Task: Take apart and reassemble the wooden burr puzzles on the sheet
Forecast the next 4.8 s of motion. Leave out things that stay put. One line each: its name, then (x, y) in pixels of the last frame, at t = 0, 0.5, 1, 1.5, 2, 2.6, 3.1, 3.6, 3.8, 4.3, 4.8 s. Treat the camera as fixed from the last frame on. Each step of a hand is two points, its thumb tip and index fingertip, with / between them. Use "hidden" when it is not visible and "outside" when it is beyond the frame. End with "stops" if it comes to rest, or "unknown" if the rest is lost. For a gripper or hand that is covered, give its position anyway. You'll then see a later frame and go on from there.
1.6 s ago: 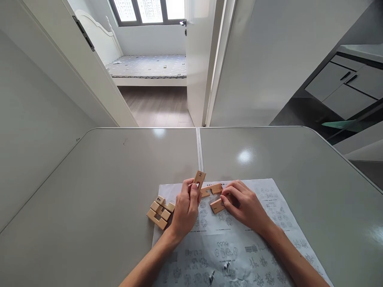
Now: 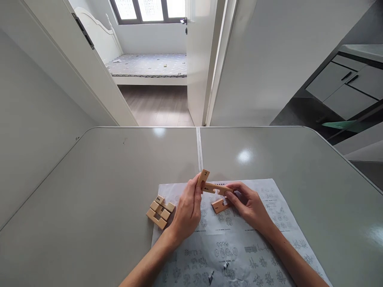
flat slotted wooden piece marked 2: (202, 180) (205, 180) (208, 182) (213, 182) (221, 188) (223, 184) (223, 185) (222, 189) stops
left hand: (199, 187)/(203, 175) (206, 194)/(204, 170) (208, 197)/(207, 172) (211, 202)/(214, 177) (215, 205)/(223, 182) (214, 203)/(222, 186) (213, 202)/(221, 188) (212, 201)/(219, 192) (211, 200)/(217, 193) stops
right hand: (227, 192)/(225, 191) (228, 190)/(225, 190) (227, 192)/(224, 192) (225, 198)/(221, 194) (222, 199)/(223, 197) (227, 191)/(227, 190) (227, 191)/(228, 190) (223, 195)/(227, 195) (220, 198)/(227, 198) stops

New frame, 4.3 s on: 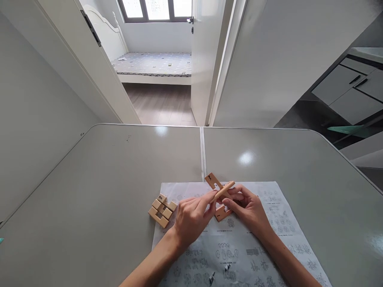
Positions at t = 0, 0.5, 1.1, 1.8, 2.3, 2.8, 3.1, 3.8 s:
flat slotted wooden piece marked 2: (224, 190) (224, 189) (224, 188) (231, 187) (231, 207) (230, 218) (199, 191) (198, 190)
flat notched wooden piece marked 1: (217, 186) (216, 185) (216, 184) (225, 180) (221, 203) (214, 210) (208, 192) (206, 192)
left hand: (212, 199)/(219, 194) (212, 198)/(218, 194) (212, 198)/(219, 194) (219, 206)/(218, 201) (223, 212)/(221, 189) (227, 217)/(223, 206) (204, 185)/(207, 191) (195, 180)/(204, 188)
right hand: (223, 199)/(229, 198) (223, 199)/(229, 198) (223, 198)/(223, 193) (237, 188)/(232, 186) (236, 201)/(230, 203) (229, 209)/(219, 210) (230, 196)/(229, 201) (216, 218)/(222, 207)

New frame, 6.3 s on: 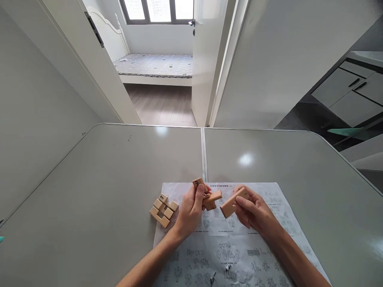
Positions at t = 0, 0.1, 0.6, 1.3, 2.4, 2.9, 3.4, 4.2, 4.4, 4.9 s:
flat slotted wooden piece marked 2: (204, 194) (205, 195) (209, 201) (209, 201) (213, 200) (210, 197) (209, 195) (205, 195) stops
flat notched wooden piece marked 3: (234, 203) (233, 204) (232, 204) (226, 212) (216, 218) (218, 219) (213, 213) (208, 212) stops
flat notched wooden piece marked 1: (212, 198) (213, 199) (216, 207) (214, 211) (223, 214) (221, 214) (220, 210) (214, 210) stops
left hand: (202, 184)/(210, 193) (203, 184)/(210, 194) (211, 191)/(215, 203) (212, 191)/(216, 205) (210, 190)/(222, 204) (211, 192)/(229, 214) (208, 188)/(217, 180) (203, 184)/(210, 189) (201, 183)/(209, 190) (203, 186)/(213, 191)
right hand: (234, 196)/(234, 198) (233, 198)/(231, 196) (232, 201)/(229, 202) (230, 205)/(223, 207) (225, 203)/(222, 206) (224, 203)/(214, 206) (222, 200)/(213, 205) (218, 203)/(204, 195) stops

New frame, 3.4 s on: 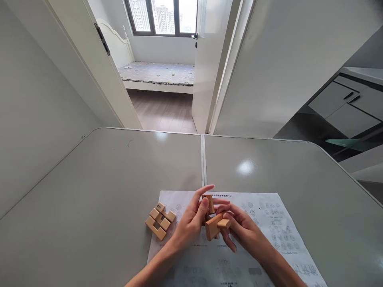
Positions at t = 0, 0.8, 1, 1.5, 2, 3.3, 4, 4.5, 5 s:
flat slotted wooden piece marked 2: (210, 207) (206, 207) (204, 209) (206, 209) (209, 218) (238, 197) (270, 203) (267, 207) (271, 208)
flat notched wooden piece marked 3: (214, 226) (209, 225) (207, 225) (208, 227) (202, 228) (241, 197) (268, 201) (265, 207) (267, 208)
flat notched wooden piece marked 1: (221, 224) (216, 224) (215, 224) (217, 225) (216, 228) (233, 196) (267, 201) (265, 205) (275, 212)
left hand: (209, 198)/(217, 189) (203, 193)/(210, 199) (201, 192)/(209, 200) (203, 195)/(213, 201) (204, 195)/(214, 205) (219, 221)/(212, 187) (216, 218)/(217, 197) (216, 226)/(221, 210) (189, 228)/(195, 215)
right hand: (223, 211)/(213, 216) (218, 214)/(203, 205) (217, 214)/(203, 206) (218, 213)/(204, 207) (215, 216)/(203, 208) (248, 193)/(242, 194) (281, 202)/(279, 203) (277, 209)/(282, 210) unknown

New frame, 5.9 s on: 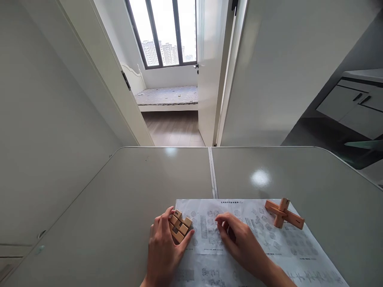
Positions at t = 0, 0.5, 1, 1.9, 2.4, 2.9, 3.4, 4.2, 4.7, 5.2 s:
pale notched square block marked 1: (175, 234) (197, 220) (207, 222) (206, 212) (218, 222) (219, 226) (220, 229) (222, 227) (220, 224) (222, 227)
pale notched square block marked 2: (179, 226) (203, 215) (213, 220) (212, 206) stops
pale notched square block marked 3: (183, 218) (208, 212) (221, 222) (229, 219) (226, 223) (226, 227) (227, 228) (226, 219) (223, 219) (223, 221)
left hand: (187, 228)/(173, 209) (206, 224)/(200, 199) (220, 240)/(216, 200) (210, 226)/(206, 199) (222, 235)/(219, 213) (223, 235)/(224, 216) (220, 231)/(227, 216) (227, 238)/(219, 209) (225, 235)/(218, 206) (226, 242)/(223, 211)
right hand: (221, 226)/(216, 227) (225, 217)/(221, 219) (224, 232)/(219, 205) (223, 230)/(225, 206) (218, 237)/(224, 212) (217, 238)/(227, 220) (220, 235)/(229, 221) (231, 222)/(223, 218) (230, 219)/(227, 218) (229, 219)/(226, 221)

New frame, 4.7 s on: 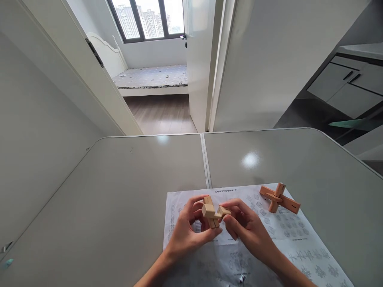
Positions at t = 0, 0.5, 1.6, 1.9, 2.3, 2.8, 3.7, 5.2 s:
pale notched square block marked 1: (213, 219) (216, 222) (215, 228) (215, 229) (216, 230) (216, 233) (217, 234) (212, 243)
pale notched square block marked 3: (216, 213) (216, 215) (215, 219) (216, 221) (217, 224) (217, 227) stops
left hand: (219, 231)/(210, 200) (220, 238)/(216, 206) (208, 216)/(216, 211) (208, 217)/(217, 213) (208, 218)/(216, 216) (209, 220)/(217, 220) (209, 215)/(218, 220) (215, 227)/(221, 225)
right hand: (224, 214)/(220, 211) (223, 215)/(220, 215) (220, 218)/(214, 210) (221, 221)/(213, 214) (221, 220)/(214, 217) (222, 221)/(217, 223) (220, 219)/(217, 223) (217, 229)/(220, 239)

